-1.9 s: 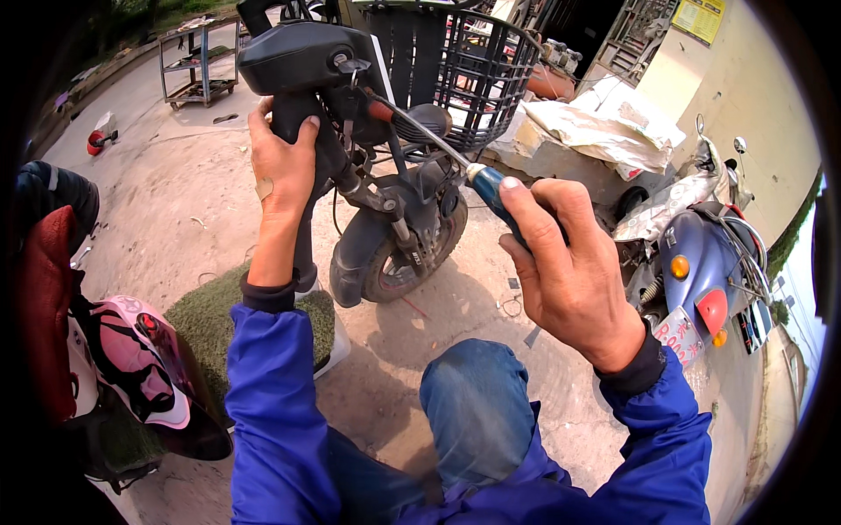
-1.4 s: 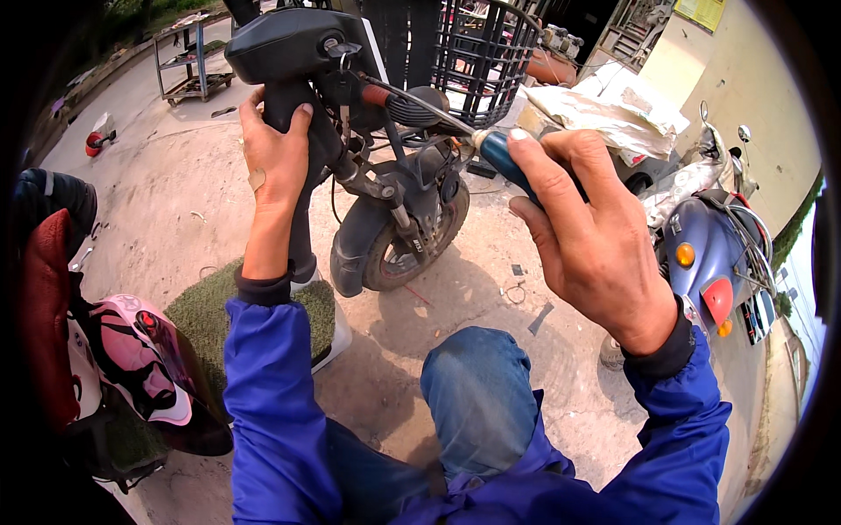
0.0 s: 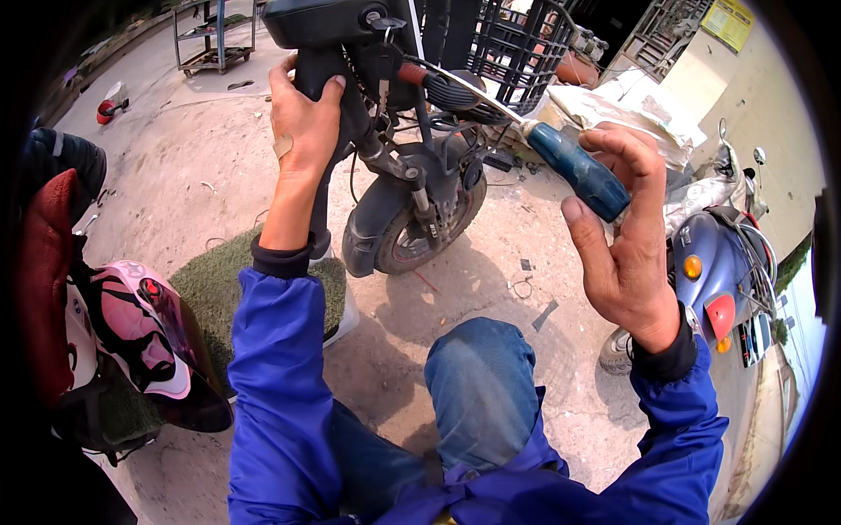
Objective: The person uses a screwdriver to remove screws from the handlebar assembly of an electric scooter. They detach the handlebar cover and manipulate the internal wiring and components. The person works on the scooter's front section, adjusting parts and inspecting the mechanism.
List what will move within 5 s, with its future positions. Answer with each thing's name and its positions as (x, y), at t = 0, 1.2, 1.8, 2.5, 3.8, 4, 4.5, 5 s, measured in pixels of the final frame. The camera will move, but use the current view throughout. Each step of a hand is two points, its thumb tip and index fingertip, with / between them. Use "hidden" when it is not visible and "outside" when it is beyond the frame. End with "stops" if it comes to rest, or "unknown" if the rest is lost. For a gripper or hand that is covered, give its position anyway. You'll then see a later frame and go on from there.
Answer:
blue-handled screwdriver: (527, 129) (530, 118) (528, 125) (521, 116) (538, 121) (517, 125) (511, 126) (513, 114)
right hand: (569, 187)/(577, 140) (578, 162)/(586, 124) (570, 175)/(584, 136) (570, 159)/(570, 117) (586, 143)/(567, 141) (567, 183)/(533, 127) (554, 183)/(523, 132) (539, 153)/(521, 113)

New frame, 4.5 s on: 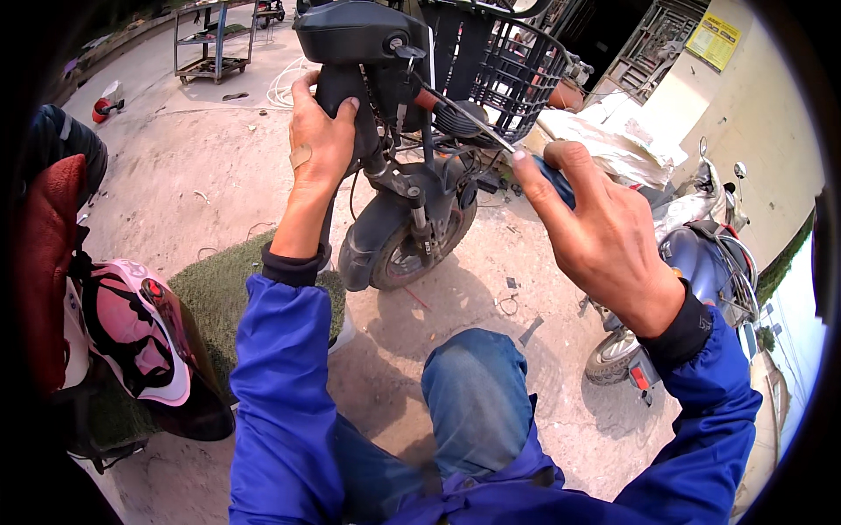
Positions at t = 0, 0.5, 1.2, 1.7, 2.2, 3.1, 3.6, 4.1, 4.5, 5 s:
blue-handled screwdriver: (516, 152) (518, 141) (534, 142) (527, 152) (519, 149) (514, 139) (509, 138) (518, 135) (532, 139) (527, 144)
right hand: (552, 202)/(528, 157) (539, 176)/(525, 141) (554, 161)/(540, 140) (545, 167)/(533, 133) (541, 177)/(526, 150) (543, 175)/(535, 150) (550, 182)/(519, 152) (553, 171)/(534, 145) (547, 150)/(529, 126) (551, 151)/(531, 121)

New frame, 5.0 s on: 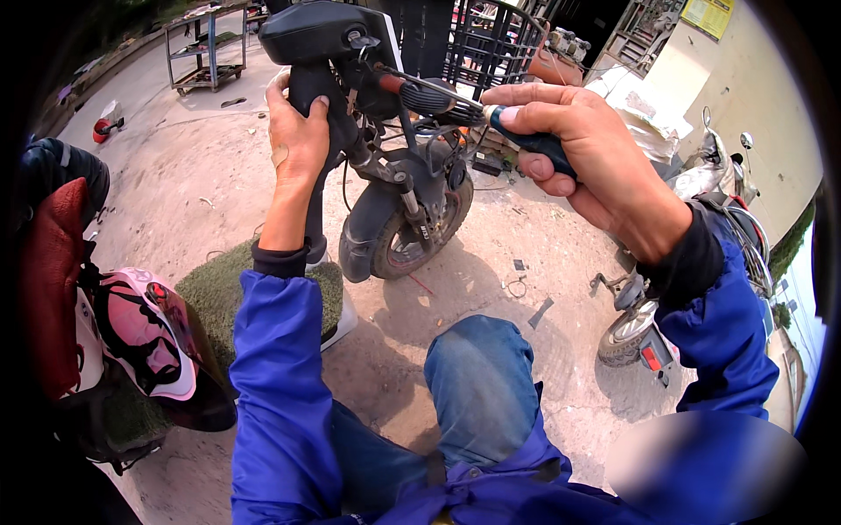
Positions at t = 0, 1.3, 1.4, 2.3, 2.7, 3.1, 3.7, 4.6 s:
blue-handled screwdriver: (489, 114) (476, 117) (476, 110) (639, 269) (597, 352) (568, 395) (540, 429) hidden
left hand: (321, 97)/(290, 78) (323, 96)/(292, 76) (319, 96)/(290, 74) (311, 100)/(282, 79) (292, 103)/(260, 84) (277, 118)/(248, 88) (365, 278)/(327, 262) (484, 87)/(474, 84)
right hand: (513, 118)/(491, 91) (507, 157)/(491, 127) (498, 149)/(483, 115) (659, 290)/(648, 265) (560, 436)/(560, 432) (561, 437)/(560, 437) (538, 440)/(536, 438) (665, 509)/(656, 510)

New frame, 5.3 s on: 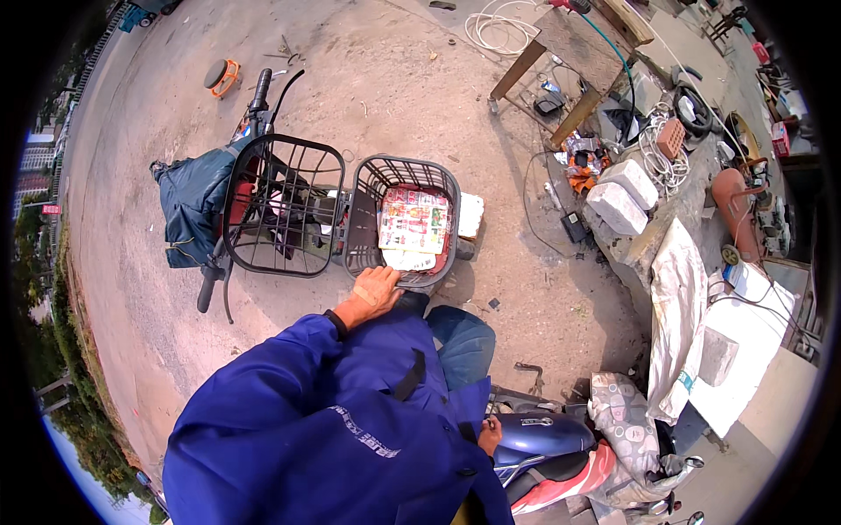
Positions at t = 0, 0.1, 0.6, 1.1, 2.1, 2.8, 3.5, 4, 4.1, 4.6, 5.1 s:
blue-handled screwdriver: hidden hidden (642, 350) (622, 163) (390, 27) (365, 59) (343, 29) (293, 61) (289, 86) (284, 230) (317, 241)
left hand: (399, 291)/(394, 280) (412, 287)/(402, 270) (449, 274)/(437, 269) (460, 265)/(447, 266) (488, 184)/(475, 193) (444, 95)/(439, 101) (417, 15)/(411, 20) (416, 74)/(417, 87) (403, 94)/(404, 109) (362, 145)/(365, 164) (355, 178)/(357, 172)
right hand: (483, 421)/(488, 415) (496, 416)/(501, 410) (638, 352)/(641, 344) (625, 169)/(620, 163) (404, 25)/(402, 26) (374, 43)/(368, 46) (344, 15)/(341, 16) (291, 64)/(302, 57) (261, 85)/(268, 85) (290, 206)/(289, 201) (317, 217)/(313, 216)

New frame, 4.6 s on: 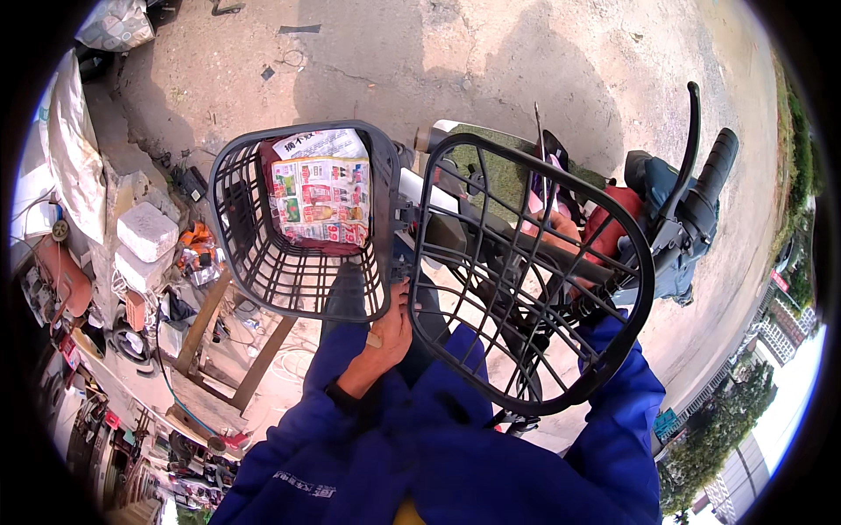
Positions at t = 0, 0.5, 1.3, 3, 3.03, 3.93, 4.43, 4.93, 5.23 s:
blue-handled screwdriver: (543, 184) (478, 166) (475, 188) (475, 156) (475, 156) (436, 165) (468, 166) (442, 323) (433, 369)
left hand: (407, 304)/(403, 276) (414, 265)/(415, 265) (427, 267)/(433, 267) (428, 287)/(438, 280) (429, 287)/(439, 280) (440, 288)/(447, 271) (435, 297)/(446, 286) (410, 313)/(419, 311) (378, 371)/(376, 363)
right hand: (527, 221)/(528, 227) (472, 221)/(482, 218) (478, 236)/(455, 202) (467, 216)/(469, 208) (467, 217)/(469, 208) (454, 236)/(464, 217) (485, 227)/(493, 215) (568, 306)/(567, 305) (506, 380)/(506, 380)

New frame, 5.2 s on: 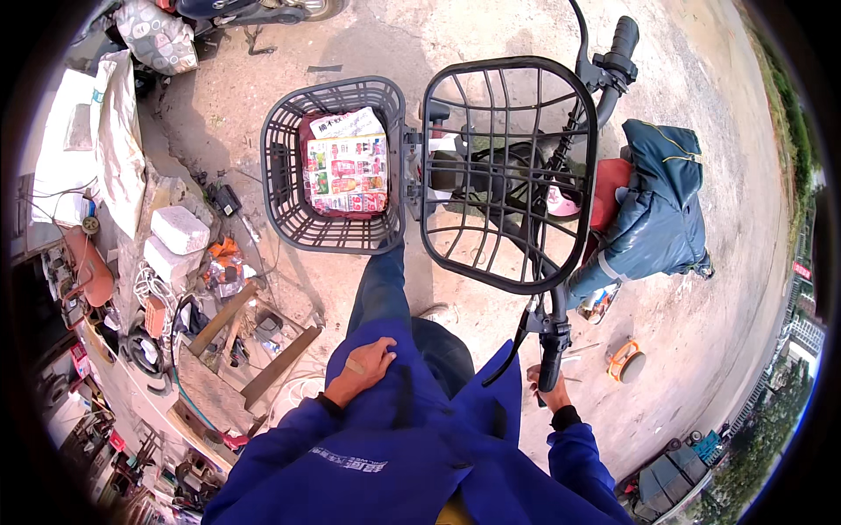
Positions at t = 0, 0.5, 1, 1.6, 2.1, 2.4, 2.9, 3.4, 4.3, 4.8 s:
blue-handled screwdriver: (452, 345) (445, 415) (432, 307) (432, 248) stops
grey ribbed wiring harness: hidden hidden hidden (444, 193) (441, 190) (438, 190) (427, 187) (423, 174) (431, 181) (426, 172)
left hand: (393, 353)/(391, 344) (392, 418)/(391, 413) (405, 287)/(403, 278) (414, 222)/(414, 217) (403, 221)/(399, 215) (412, 209)/(404, 202) (419, 189)/(390, 170) (418, 168)/(399, 154) (412, 168)/(401, 157) (419, 165)/(396, 157)
right hand: (531, 372)/(531, 374) (452, 431)/(453, 426) (436, 324)/(439, 315) (440, 231)/(446, 229) (443, 185)/(447, 172) (439, 180)/(442, 168) (422, 179)/(429, 170) (417, 175)/(427, 168) (427, 173)/(434, 169) (422, 174)/(426, 171)

